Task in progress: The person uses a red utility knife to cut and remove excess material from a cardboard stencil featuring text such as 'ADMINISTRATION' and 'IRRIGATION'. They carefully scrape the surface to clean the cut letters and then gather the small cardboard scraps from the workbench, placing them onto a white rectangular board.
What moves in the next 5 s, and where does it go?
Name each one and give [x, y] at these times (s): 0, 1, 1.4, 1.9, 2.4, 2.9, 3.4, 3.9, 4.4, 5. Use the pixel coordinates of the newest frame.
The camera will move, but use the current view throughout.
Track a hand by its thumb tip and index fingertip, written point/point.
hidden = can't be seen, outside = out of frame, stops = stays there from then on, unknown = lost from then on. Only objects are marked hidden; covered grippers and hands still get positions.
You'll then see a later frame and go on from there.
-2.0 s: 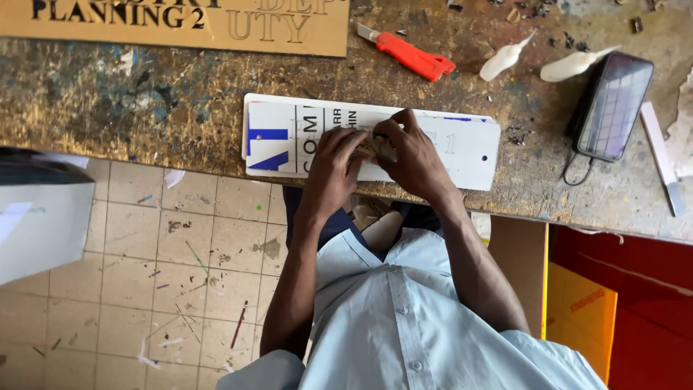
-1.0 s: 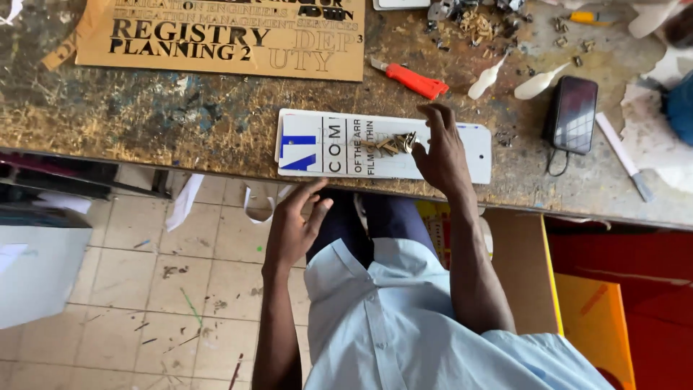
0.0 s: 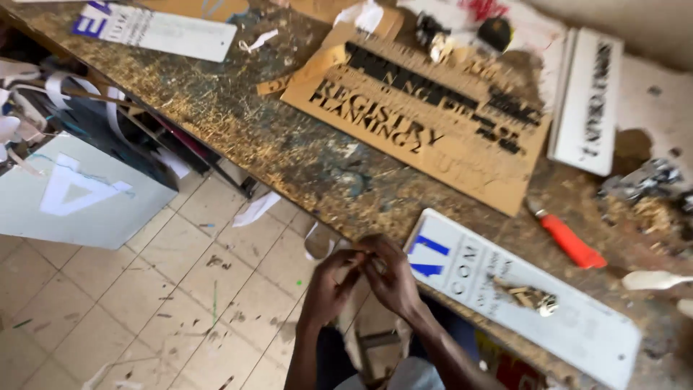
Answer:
brown and black lettered stencil sheet: [417, 117] [421, 95] [419, 97] [409, 73] [411, 82] [409, 82] [411, 90] [415, 95] [415, 97] [421, 103]
left hand: [361, 267]/[366, 256] [348, 64]/[326, 20] [336, 48]/[322, 22] [330, 36]/[336, 24] [330, 37]/[331, 25] [338, 28]/[335, 35] [335, 43]/[334, 22] [328, 30]/[331, 40] [334, 26]/[336, 34] [399, 66]/[409, 53]
right hand: [363, 254]/[356, 245] [354, 105]/[363, 75] [329, 103]/[343, 82] [317, 41]/[351, 23] [318, 44]/[343, 32] [323, 42]/[341, 35] [355, 64]/[357, 56] [369, 62]/[365, 58] [366, 67]/[363, 61] [421, 132]/[425, 126]

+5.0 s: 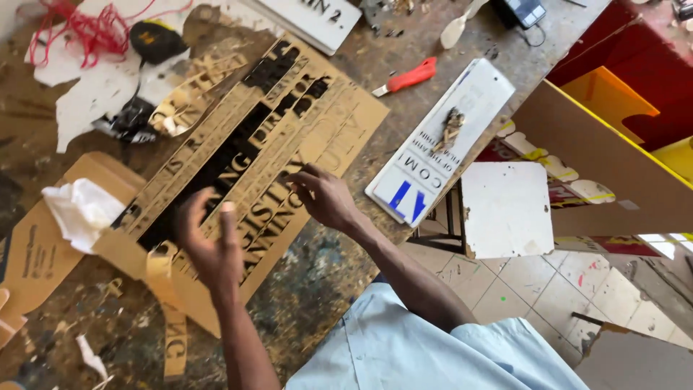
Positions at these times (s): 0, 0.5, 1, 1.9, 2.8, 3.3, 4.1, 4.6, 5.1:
red utility knife: [409, 78] [402, 75] [273, 189] [224, 230] [173, 218] [194, 174] [235, 192] [209, 198] [191, 198]
left hand: [227, 206]/[210, 190] [390, 144]/[372, 119] [209, 243]/[187, 242] [146, 283]/[150, 297] [147, 279]/[145, 291] [146, 280]/[147, 290] [143, 277]/[144, 287] stops
right hand: [293, 187]/[286, 180] [394, 89]/[395, 69] [279, 173]/[266, 176] [220, 233]/[211, 215] [177, 234]/[172, 219] [193, 199]/[199, 184] [220, 208]/[227, 191] [199, 212]/[203, 195] [185, 211]/[187, 195]

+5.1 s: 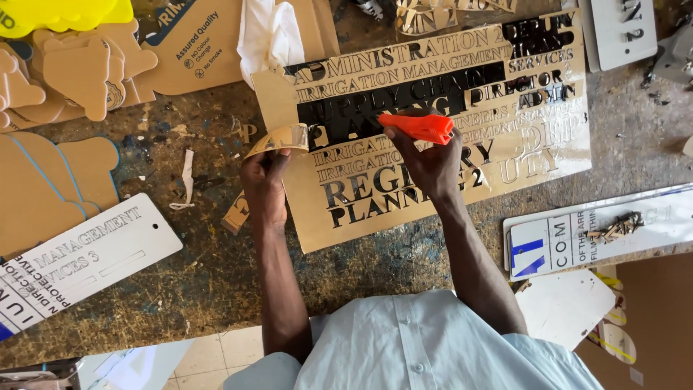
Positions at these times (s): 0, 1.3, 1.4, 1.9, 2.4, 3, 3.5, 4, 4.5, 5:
red utility knife: [416, 127] [409, 100] [410, 100] [443, 94] [442, 140] [437, 131] [438, 133] [445, 125] [438, 125] [448, 133]
left hand: [293, 149]/[288, 158] [293, 149]/[287, 160] [292, 150]/[286, 159] [293, 149]/[289, 149] [291, 147]/[285, 140] stops
right hand: [388, 128]/[400, 114] [375, 115]/[384, 111] [378, 112]/[384, 107] [406, 101]/[411, 95] [405, 125]/[420, 122] [399, 131]/[412, 113] [406, 134]/[412, 117] [400, 123]/[408, 112] [403, 126]/[410, 114] [411, 131]/[418, 119]

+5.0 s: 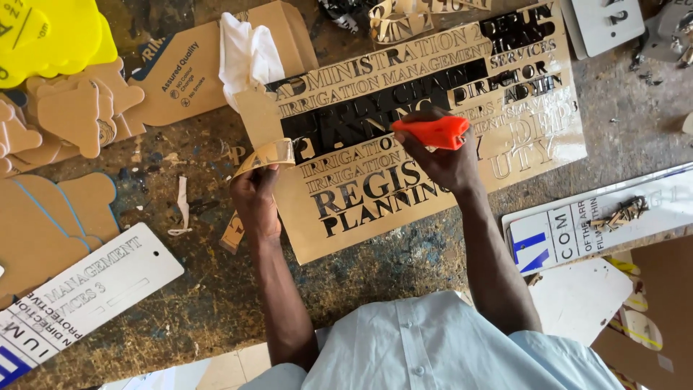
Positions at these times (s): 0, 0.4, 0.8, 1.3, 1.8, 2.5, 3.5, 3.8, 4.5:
red utility knife: [431, 132] [433, 127] [434, 129] [417, 141] [414, 145] [441, 152] [443, 150] [448, 150] [435, 150]
right hand: [394, 135]/[399, 122] [392, 122]/[399, 114] [387, 127]/[394, 122] [377, 135]/[385, 126] [376, 136]/[385, 126] [419, 144]/[429, 126] [421, 142]/[432, 128] [426, 143]/[437, 127] [415, 143]/[420, 128]

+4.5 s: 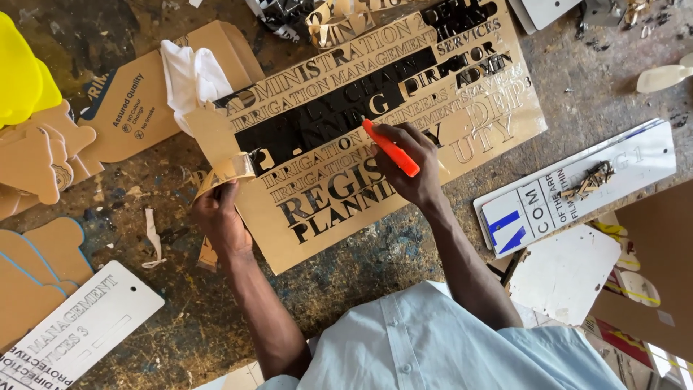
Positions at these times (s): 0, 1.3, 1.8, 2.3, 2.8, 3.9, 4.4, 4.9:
red utility knife: [391, 148] [411, 137] [425, 146] [404, 145] [401, 140] [436, 138] stops
left hand: [237, 178]/[235, 176] [236, 176]/[231, 169] [238, 178]/[231, 172] [237, 174]/[232, 167] [235, 175]/[231, 167] [239, 174]/[236, 168] [236, 175]/[231, 167] [236, 172]/[230, 162]
right hand: [372, 144]/[373, 129] [390, 136]/[400, 116] [406, 144]/[415, 121] [387, 145]/[397, 124] [384, 143]/[395, 123] [417, 138]/[430, 119] stops

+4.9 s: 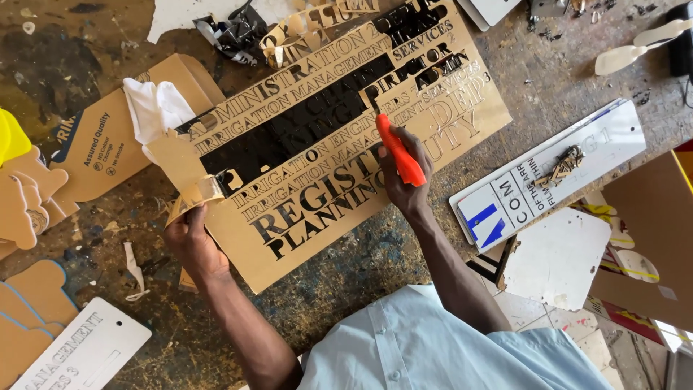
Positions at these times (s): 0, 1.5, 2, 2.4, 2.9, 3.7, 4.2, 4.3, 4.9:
red utility knife: [400, 149] [421, 114] [414, 64] [404, 33] [386, 35] [390, 37] [413, 47] [416, 48] [412, 61]
left hand: [205, 198]/[198, 189] [206, 199]/[196, 192] [198, 200]/[187, 188] [194, 206]/[194, 213] [200, 205]/[200, 220] [201, 205]/[200, 216] [201, 207]/[200, 211] [201, 207]/[201, 216] [199, 205]/[199, 217]
right hand: [383, 149]/[392, 131] [405, 120]/[408, 96] [402, 72]/[401, 62] [375, 70]/[381, 49] [361, 69]/[378, 56] [363, 73]/[378, 55] [382, 80]/[388, 63] [386, 81]/[390, 65] [372, 84]/[381, 64]

